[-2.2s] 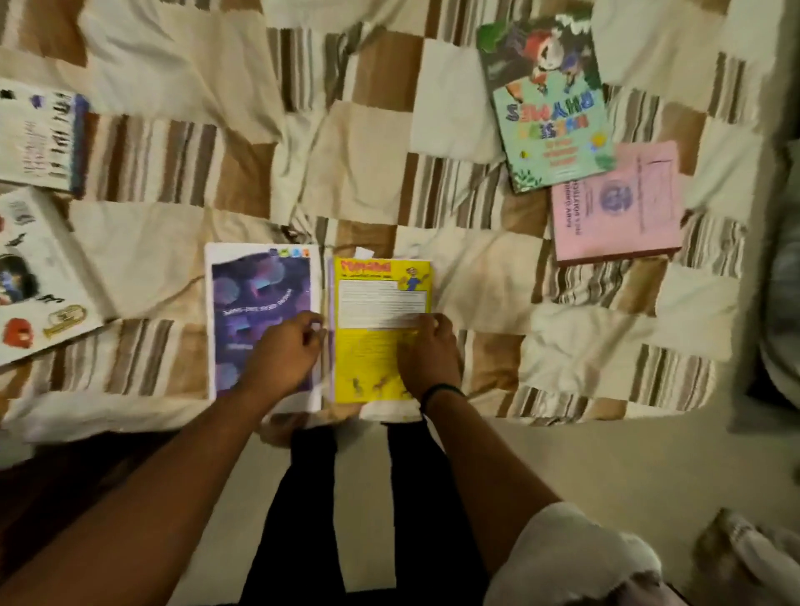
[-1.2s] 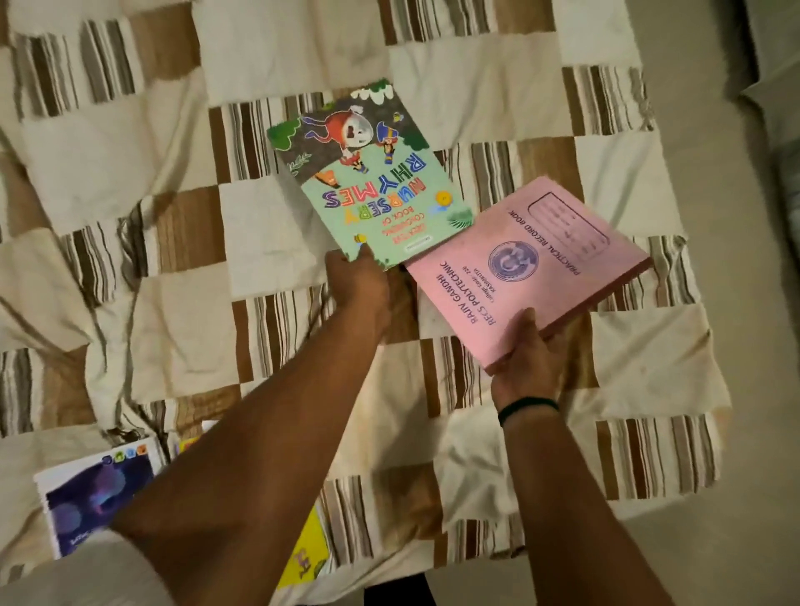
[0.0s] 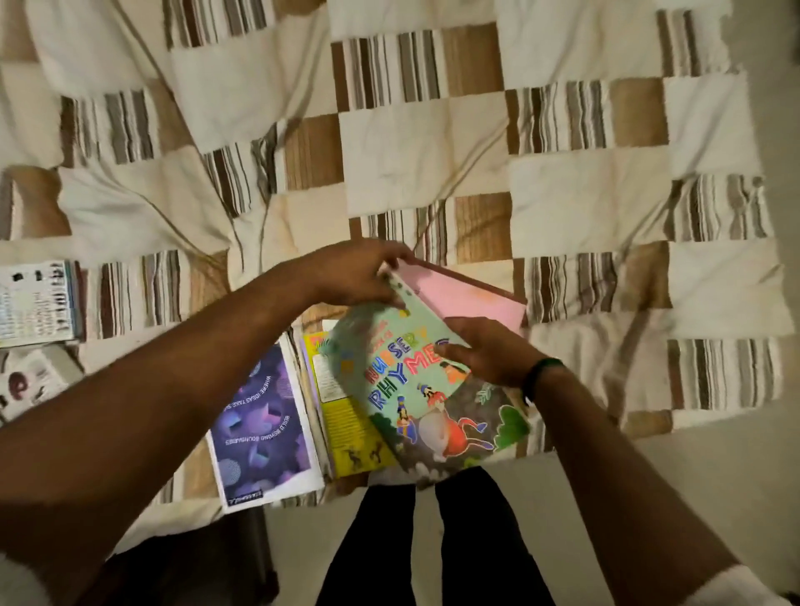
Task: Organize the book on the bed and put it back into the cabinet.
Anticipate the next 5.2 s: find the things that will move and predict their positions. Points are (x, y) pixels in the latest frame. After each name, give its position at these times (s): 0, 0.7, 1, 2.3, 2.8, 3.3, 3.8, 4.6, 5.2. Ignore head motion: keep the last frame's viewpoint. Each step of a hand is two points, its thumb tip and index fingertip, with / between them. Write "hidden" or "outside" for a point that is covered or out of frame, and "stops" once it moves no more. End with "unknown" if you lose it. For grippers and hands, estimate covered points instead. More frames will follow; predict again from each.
green Nursery Rhymes book: (422, 387) (610, 340) (545, 276) hidden hidden hidden hidden hidden hidden
pink practical record book: (465, 300) (422, 320) (436, 302) hidden hidden hidden hidden hidden hidden
left hand: (402, 300)/(411, 269) (418, 289)/(405, 273) (373, 274)/(363, 259) unknown
right hand: (435, 349)/(428, 336) (646, 358)/(647, 347) (559, 270)/(548, 249) unknown

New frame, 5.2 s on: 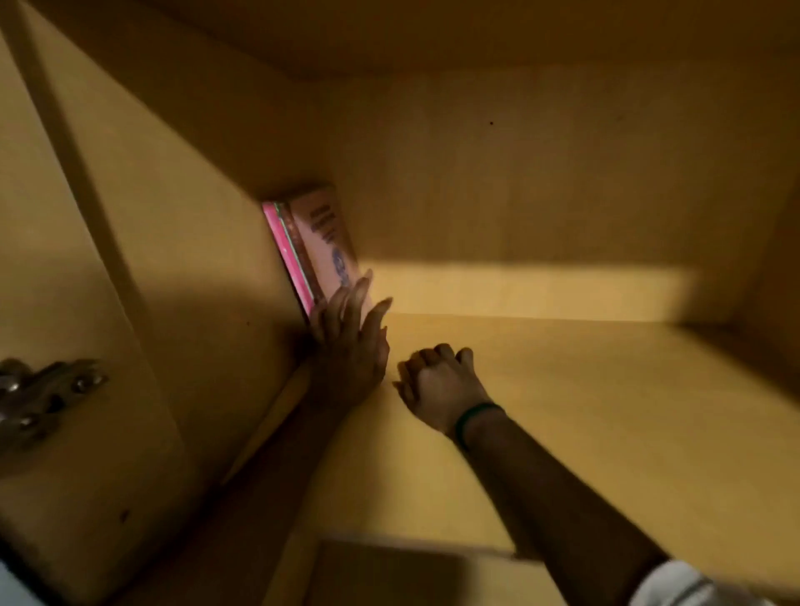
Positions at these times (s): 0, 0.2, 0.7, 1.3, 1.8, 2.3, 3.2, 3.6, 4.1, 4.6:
pink practical record book: (328, 254) (330, 271) stops
left hand: (382, 333)/(384, 307) (492, 400)/(504, 381) unknown
right hand: (401, 381)/(412, 372) (511, 417)/(523, 398) unknown

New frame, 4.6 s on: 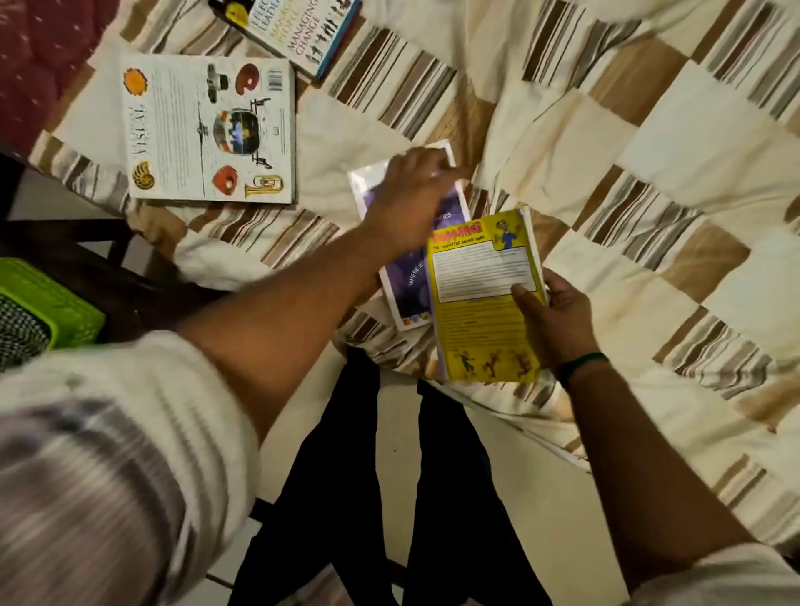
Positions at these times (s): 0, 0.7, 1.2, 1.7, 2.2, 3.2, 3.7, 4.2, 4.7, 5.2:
purple and white notebook: (406, 244) (396, 156) (389, 167) (218, 207) hidden hidden hidden hidden hidden hidden
yellow Suppandi comic book: (485, 297) (425, 240) (424, 257) (352, 319) outside hidden hidden hidden hidden hidden
left hand: (432, 212)/(452, 182) (393, 241)/(388, 243) (392, 239)/(397, 237) (275, 307)/(298, 288) outside unknown
right hand: (518, 290)/(519, 273) (447, 233)/(469, 211) (442, 238)/(462, 227) (363, 280)/(363, 249) outside unknown

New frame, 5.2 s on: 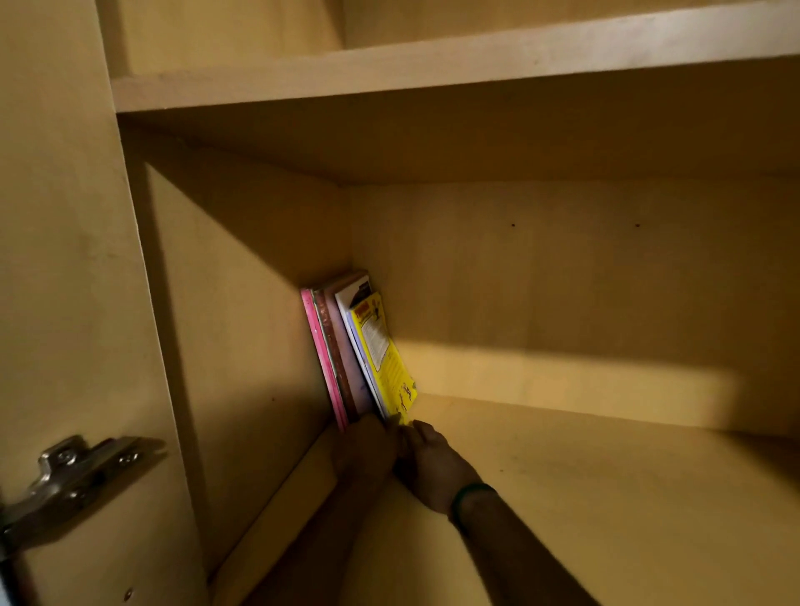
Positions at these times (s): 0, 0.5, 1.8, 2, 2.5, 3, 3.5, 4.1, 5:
left hand: (396, 413)/(379, 427) (381, 421)/(374, 439) unknown
right hand: (398, 461)/(400, 422) (433, 506)/(435, 483) unknown

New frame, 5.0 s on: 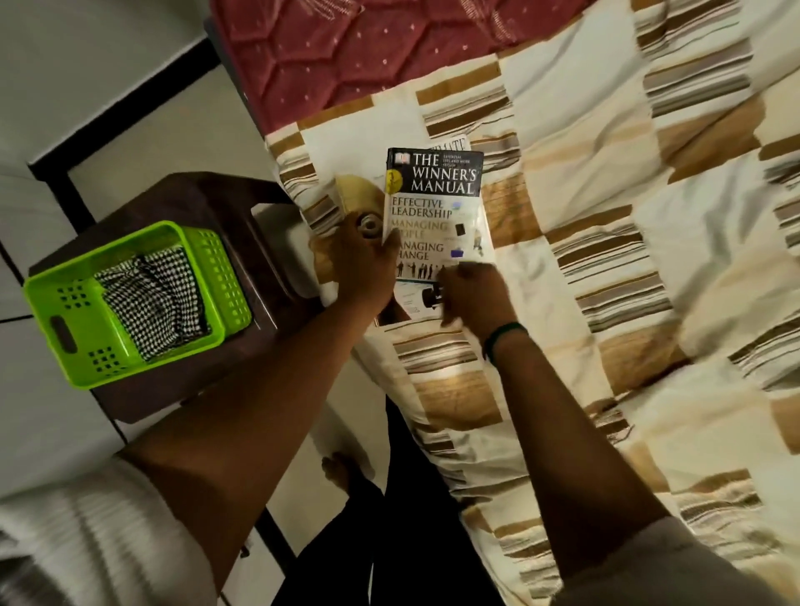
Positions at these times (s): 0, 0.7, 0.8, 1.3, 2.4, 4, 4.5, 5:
white Ultimate Visual Dictionary: (369, 219) (415, 232) (413, 244) (329, 508) hidden hidden hidden hidden
The Winner's Manual book: (432, 215) (405, 228) (402, 245) (281, 579) hidden hidden hidden hidden
left hand: (397, 223)/(369, 219) (400, 217)/(385, 221) (401, 231)/(384, 233) (301, 511)/(305, 478) unknown
right hand: (444, 270)/(442, 294) (414, 230)/(477, 215) (415, 240)/(449, 242) (323, 534)/(338, 512) unknown

